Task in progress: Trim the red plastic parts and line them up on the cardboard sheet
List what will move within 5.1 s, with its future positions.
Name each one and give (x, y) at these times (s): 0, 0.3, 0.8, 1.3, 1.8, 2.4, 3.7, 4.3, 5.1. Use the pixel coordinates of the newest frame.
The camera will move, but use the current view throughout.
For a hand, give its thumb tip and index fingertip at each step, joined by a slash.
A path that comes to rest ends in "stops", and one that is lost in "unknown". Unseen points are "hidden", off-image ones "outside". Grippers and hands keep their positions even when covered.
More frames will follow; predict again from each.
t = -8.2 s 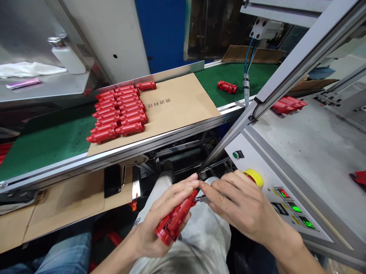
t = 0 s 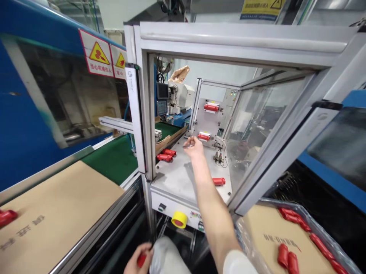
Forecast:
metal cutting nippers: (189, 139) (196, 242) (207, 240) (187, 251) (153, 270) outside outside outside outside
red plastic tube part: (142, 260) (150, 220) (152, 211) (137, 262) outside outside outside outside outside
left hand: (156, 231)/(152, 233) (161, 213)/(158, 208) (161, 207)/(158, 206) (146, 254)/(133, 232) outside/(109, 272) outside outside outside outside
right hand: (192, 135)/(189, 139) (191, 232)/(187, 226) (203, 231)/(202, 227) outside outside outside outside outside outside

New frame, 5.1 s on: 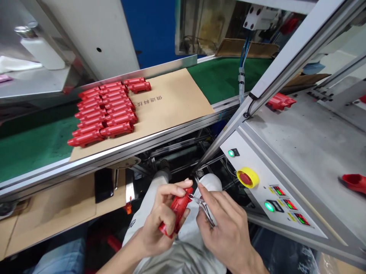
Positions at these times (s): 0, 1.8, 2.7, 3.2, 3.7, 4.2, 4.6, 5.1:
metal cutting nippers: (204, 207) (199, 205) (201, 208) (213, 207) (210, 208) (210, 207) (220, 211) (213, 207)
red plastic tube part: (176, 211) hidden (179, 218) (180, 215) (183, 217) (184, 216) (184, 215) (186, 219)
right hand: (205, 206)/(200, 184) (202, 204)/(197, 186) (206, 205)/(200, 192) (215, 203)/(210, 183) (215, 206)/(207, 189) (212, 206)/(206, 188) (216, 213)/(210, 195) (218, 205)/(209, 189)

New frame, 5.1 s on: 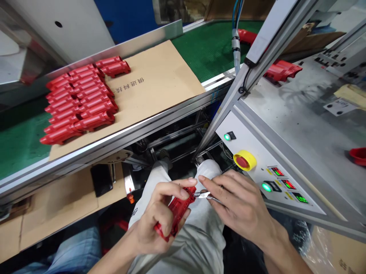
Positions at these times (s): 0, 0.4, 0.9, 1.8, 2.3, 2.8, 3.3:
metal cutting nippers: (205, 196) (206, 198) (206, 197) (225, 185) (195, 201) (198, 195) (198, 193)
red plastic tube part: (176, 210) (177, 211) (177, 211) (173, 203) (168, 202) (172, 195) (175, 201)
left hand: (181, 208)/(166, 231) (182, 209)/(168, 231) (180, 209)/(168, 232) (180, 205)/(168, 206) (177, 207)/(162, 203) (172, 195)/(179, 193) (175, 200)/(183, 200)
right hand: (211, 193)/(200, 178) (215, 192)/(201, 179) (212, 193)/(200, 181) (211, 191)/(207, 183) (187, 206)/(179, 197) (186, 200)/(180, 191) (192, 195)/(183, 185)

